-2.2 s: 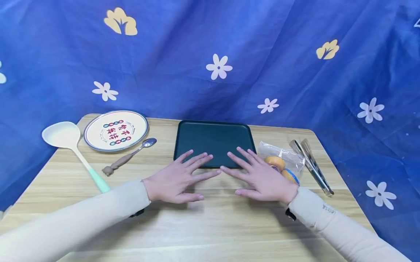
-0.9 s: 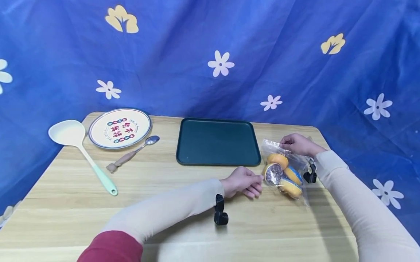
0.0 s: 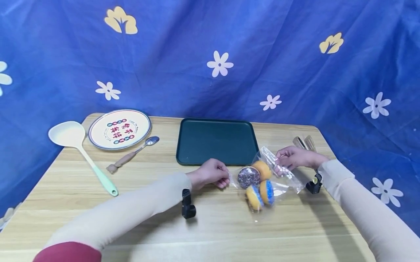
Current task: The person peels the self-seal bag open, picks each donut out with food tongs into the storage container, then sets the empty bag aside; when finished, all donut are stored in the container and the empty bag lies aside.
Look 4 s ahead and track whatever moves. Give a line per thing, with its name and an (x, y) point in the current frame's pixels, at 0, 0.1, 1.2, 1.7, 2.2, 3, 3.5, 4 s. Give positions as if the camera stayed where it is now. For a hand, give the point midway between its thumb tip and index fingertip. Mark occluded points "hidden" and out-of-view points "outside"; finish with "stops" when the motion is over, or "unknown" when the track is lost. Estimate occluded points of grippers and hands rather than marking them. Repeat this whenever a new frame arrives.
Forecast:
clear self-seal plastic bag of donuts: (264, 183) (254, 185) (205, 193) (205, 194) (203, 195) (204, 197) stops
chocolate-frosted donut with sprinkles: (262, 170) (254, 173) (211, 181) stops
left hand: (219, 179) (210, 175) (165, 168) (181, 162) (208, 167) stops
right hand: (267, 165) (260, 171) (221, 190) (225, 176) (222, 164) stops

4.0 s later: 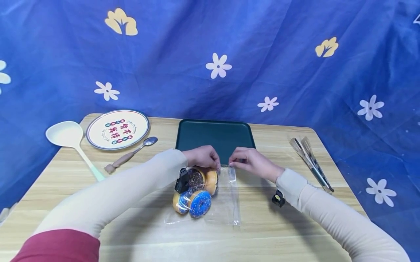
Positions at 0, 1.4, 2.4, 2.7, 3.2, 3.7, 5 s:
left hand: (207, 170) (207, 172) (205, 171) (203, 171) (202, 173) (201, 172) (197, 183)
right hand: (219, 166) (222, 172) (232, 174) (229, 174) (225, 184) (231, 188) (228, 193)

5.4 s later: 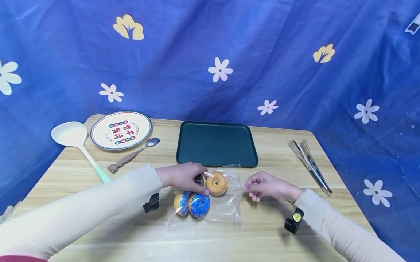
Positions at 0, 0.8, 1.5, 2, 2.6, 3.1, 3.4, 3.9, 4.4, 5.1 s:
right hand: (234, 194) (228, 203) (236, 206) (231, 208) (238, 215) (240, 202) (232, 196) (226, 197) (227, 197) unknown

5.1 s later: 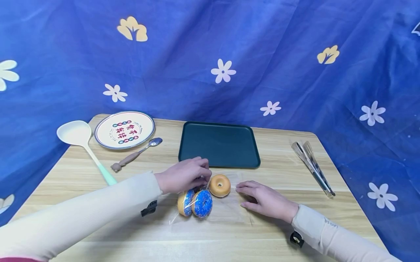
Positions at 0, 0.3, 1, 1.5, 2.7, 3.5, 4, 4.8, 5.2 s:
left hand: (197, 184) (199, 184) (199, 187) (199, 188) (185, 176) (183, 173) (185, 168) (183, 179) (182, 181)

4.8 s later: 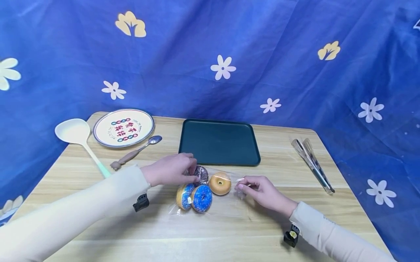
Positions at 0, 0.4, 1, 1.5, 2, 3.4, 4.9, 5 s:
metal food tongs: (313, 166) (313, 166) (313, 166) (310, 159) (311, 160) (271, 185) (252, 179) (254, 178)
right hand: (227, 190) (229, 187) (263, 167) (301, 160) (304, 169) (268, 187) (251, 178) (251, 177)

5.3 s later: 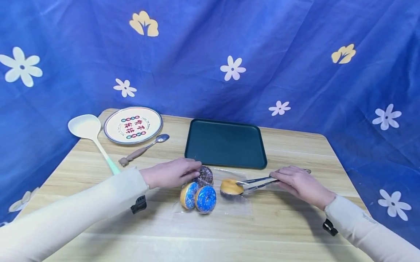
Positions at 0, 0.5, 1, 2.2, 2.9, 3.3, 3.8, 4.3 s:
metal food tongs: (265, 181) (282, 179) (294, 171) (234, 139) (228, 138) (232, 140) (247, 137) (261, 148)
chocolate-frosted donut with sprinkles: (232, 188) (251, 181) (260, 169) (209, 128) (204, 126) (207, 129) stops
right hand: (263, 182) (283, 180) (292, 172) (227, 145) (219, 143) (223, 144) (239, 143) (253, 154)

